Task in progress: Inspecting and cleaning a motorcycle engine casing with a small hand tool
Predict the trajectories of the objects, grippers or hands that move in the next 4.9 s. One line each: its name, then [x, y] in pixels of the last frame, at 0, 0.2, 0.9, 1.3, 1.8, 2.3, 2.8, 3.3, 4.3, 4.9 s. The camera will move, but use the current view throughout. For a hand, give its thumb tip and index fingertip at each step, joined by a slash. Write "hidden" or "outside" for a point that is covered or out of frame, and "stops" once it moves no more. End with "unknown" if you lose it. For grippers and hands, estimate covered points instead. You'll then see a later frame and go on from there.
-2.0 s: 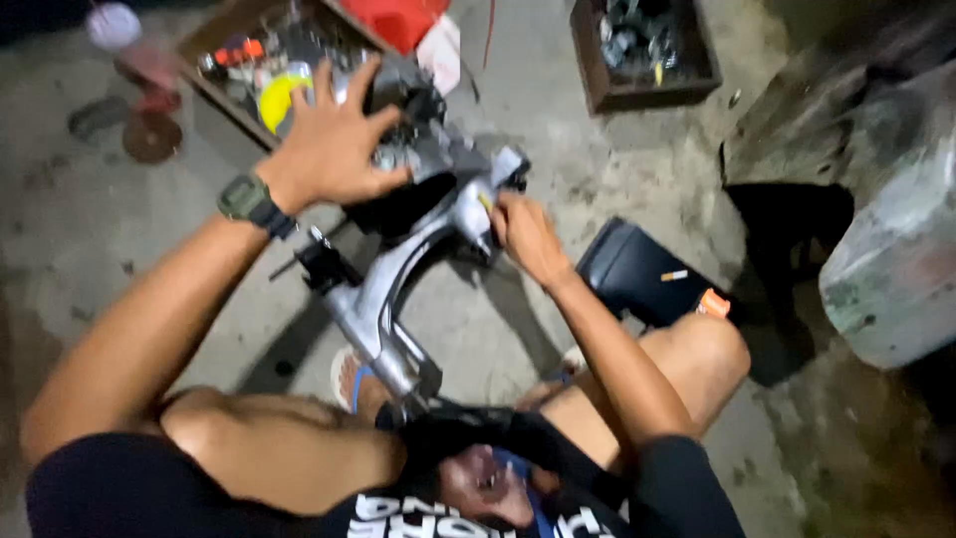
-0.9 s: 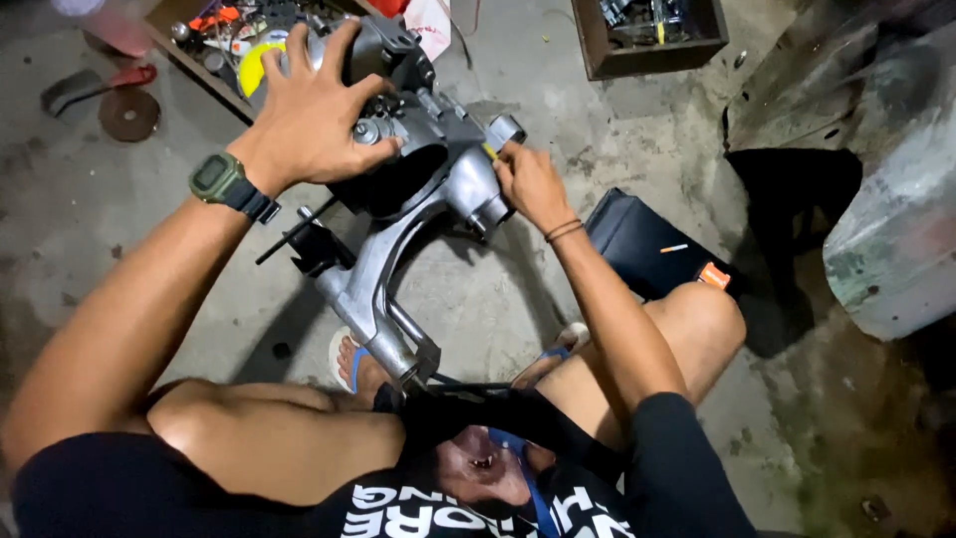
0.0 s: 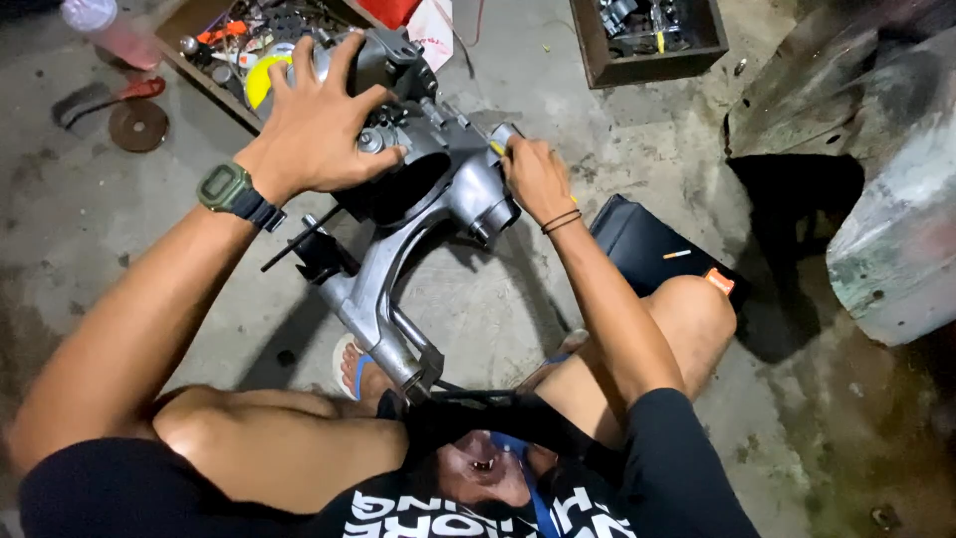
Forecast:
small yellow-handled brush: [502, 155] [501, 152] [494, 155] [493, 163] [493, 161] [489, 166] [490, 186] [525, 166] [528, 163] [512, 182]
right hand: [506, 160]/[512, 150] [505, 156]/[512, 157] [503, 158]/[507, 163] [497, 164]/[506, 172] [495, 166]/[503, 171] [487, 173]/[495, 181] [488, 195]/[490, 194] [492, 170]/[498, 165] [495, 173]/[499, 179] [486, 190]/[496, 194]

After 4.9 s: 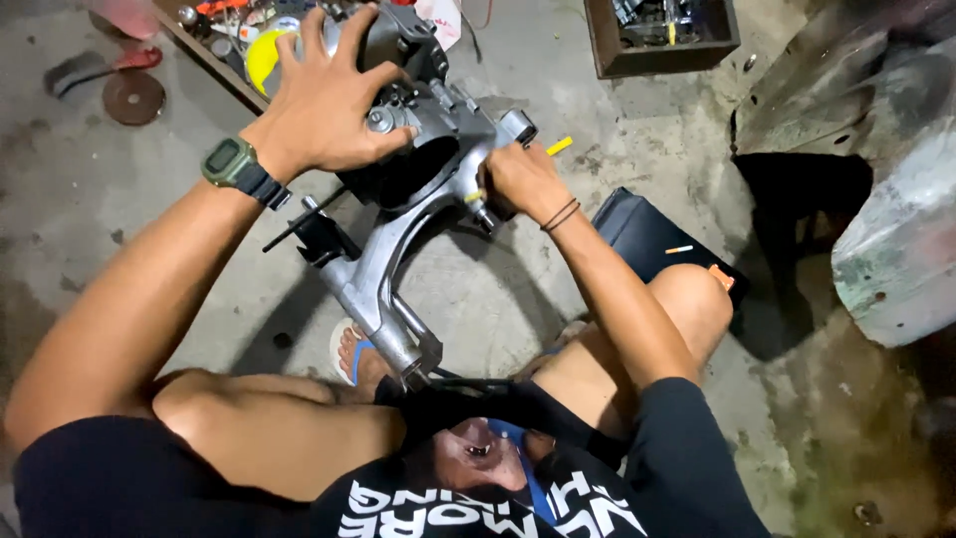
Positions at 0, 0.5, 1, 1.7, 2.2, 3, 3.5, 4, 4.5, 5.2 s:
small yellow-handled brush: [518, 170] [513, 142] [524, 142] [530, 190] [539, 194] [543, 191] [532, 199] [513, 217] [533, 199] [518, 216]
right hand: [492, 177]/[502, 182] [487, 153]/[491, 156] [492, 155]/[499, 154] [497, 186]/[501, 184] [501, 183]/[508, 193] [510, 179]/[520, 181] [502, 189]/[506, 190] [482, 211]/[491, 213] [502, 187]/[510, 190] [486, 210]/[494, 208]

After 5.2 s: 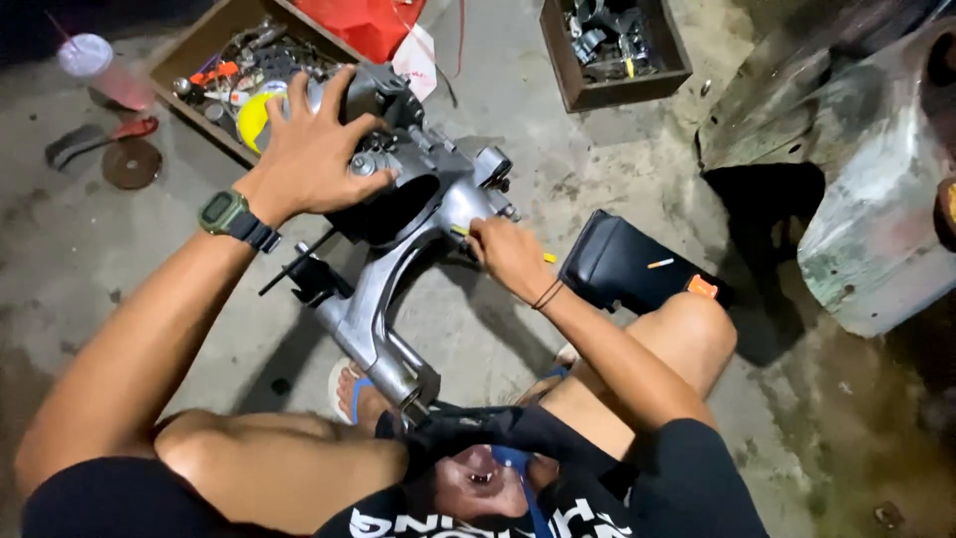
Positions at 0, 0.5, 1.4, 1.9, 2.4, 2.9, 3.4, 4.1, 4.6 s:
small yellow-handled brush: [503, 244] [524, 218] [513, 225] [505, 207] [504, 207] [500, 211] [494, 217] [520, 196] [514, 203]
right hand: [472, 240]/[480, 238] [491, 205]/[497, 216] [483, 220]/[486, 219] [472, 203]/[483, 199] [471, 202]/[479, 201] [470, 213]/[477, 213] [462, 231]/[469, 230] [487, 209]/[498, 206] [470, 219]/[492, 217]

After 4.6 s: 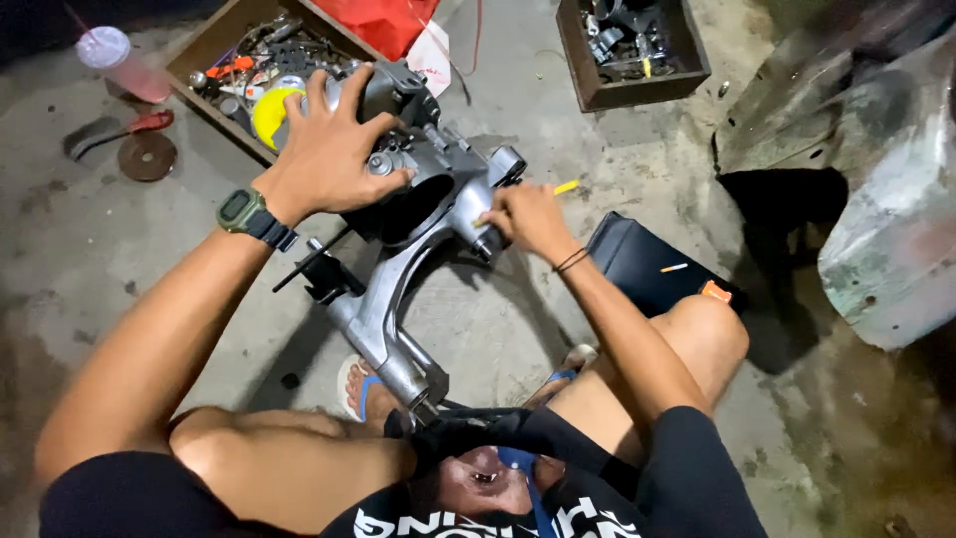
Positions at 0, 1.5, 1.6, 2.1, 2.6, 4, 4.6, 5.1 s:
small yellow-handled brush: [527, 203] [537, 190] [546, 185] [531, 191] [512, 212] [518, 207] [511, 213] [516, 201]
right hand: [482, 219]/[504, 217] [484, 212]/[513, 197] [501, 195]/[524, 192] [478, 208]/[510, 201] [468, 231]/[492, 221] [468, 228]/[498, 215] [469, 227]/[493, 220] [462, 220]/[490, 208]

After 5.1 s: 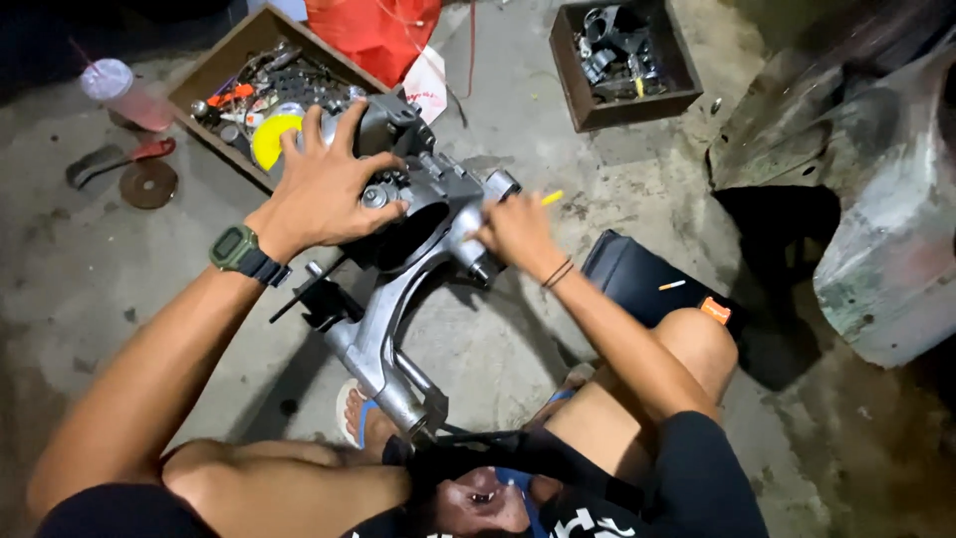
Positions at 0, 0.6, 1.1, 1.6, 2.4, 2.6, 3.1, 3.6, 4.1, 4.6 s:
small yellow-handled brush: [514, 217] [519, 207] [518, 202] [521, 196] [530, 211] [529, 219] [530, 231] [519, 238] [531, 226] [542, 212]
right hand: [461, 236]/[488, 224] [465, 226]/[494, 212] [477, 217]/[498, 208] [476, 212]/[501, 204] [484, 227]/[511, 219] [485, 235]/[507, 225] [493, 243]/[511, 235] [478, 254]/[503, 249] [487, 246]/[513, 232] [494, 226]/[523, 220]

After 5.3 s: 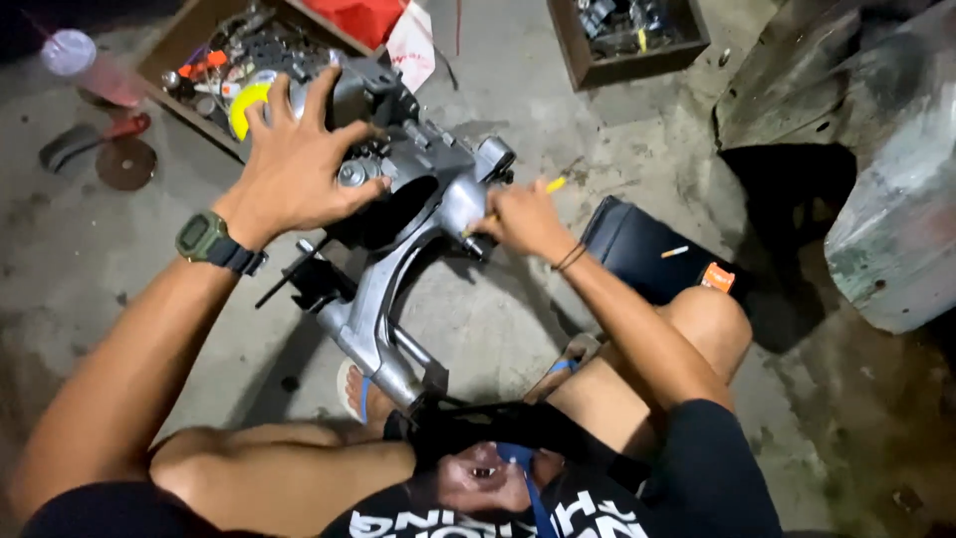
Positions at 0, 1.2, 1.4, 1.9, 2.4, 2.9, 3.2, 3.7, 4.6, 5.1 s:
small yellow-handled brush: [515, 208] [511, 192] [498, 206] [514, 185] [512, 173] [504, 180] [507, 175] [505, 179] [511, 174] [500, 183]
right hand: [471, 230]/[496, 219] [463, 220]/[490, 205] [454, 225]/[479, 219] [464, 206]/[496, 192] [468, 184]/[491, 178] [450, 192]/[483, 191] [460, 185]/[485, 183] [455, 192]/[482, 190] [457, 193]/[490, 186] [451, 214]/[478, 196]

